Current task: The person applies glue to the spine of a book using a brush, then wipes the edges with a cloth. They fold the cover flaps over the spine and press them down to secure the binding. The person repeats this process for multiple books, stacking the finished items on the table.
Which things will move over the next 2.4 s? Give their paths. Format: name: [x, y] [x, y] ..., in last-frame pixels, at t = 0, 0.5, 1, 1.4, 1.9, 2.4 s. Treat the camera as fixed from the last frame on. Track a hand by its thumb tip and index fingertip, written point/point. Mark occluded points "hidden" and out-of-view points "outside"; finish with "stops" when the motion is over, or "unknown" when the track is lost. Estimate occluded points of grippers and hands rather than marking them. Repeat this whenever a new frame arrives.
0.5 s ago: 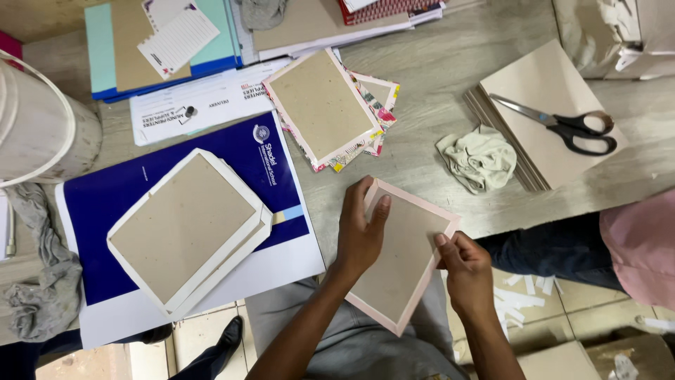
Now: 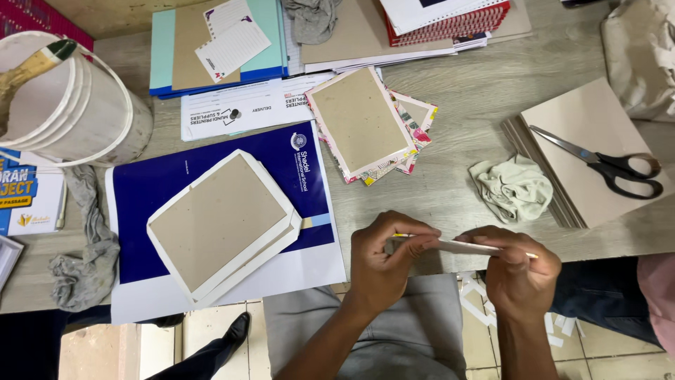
pink floral book cover: [462, 247] [412, 270] [432, 193] [374, 133] [383, 146] [440, 173]
stack of floral-edged cover boards: [364, 122] [364, 122] [364, 122] [364, 122] [375, 89] [444, 153]
left hand: [429, 233]/[433, 235] [324, 262]/[358, 252] [280, 203]/[296, 187] [327, 140]/[335, 141] [359, 146]/[354, 134] [404, 175]/[403, 143]
right hand: [511, 254]/[480, 244] [473, 294]/[452, 264] [424, 197]/[418, 182] [385, 113]/[393, 106] [399, 102]/[404, 116] [461, 172]/[482, 126]

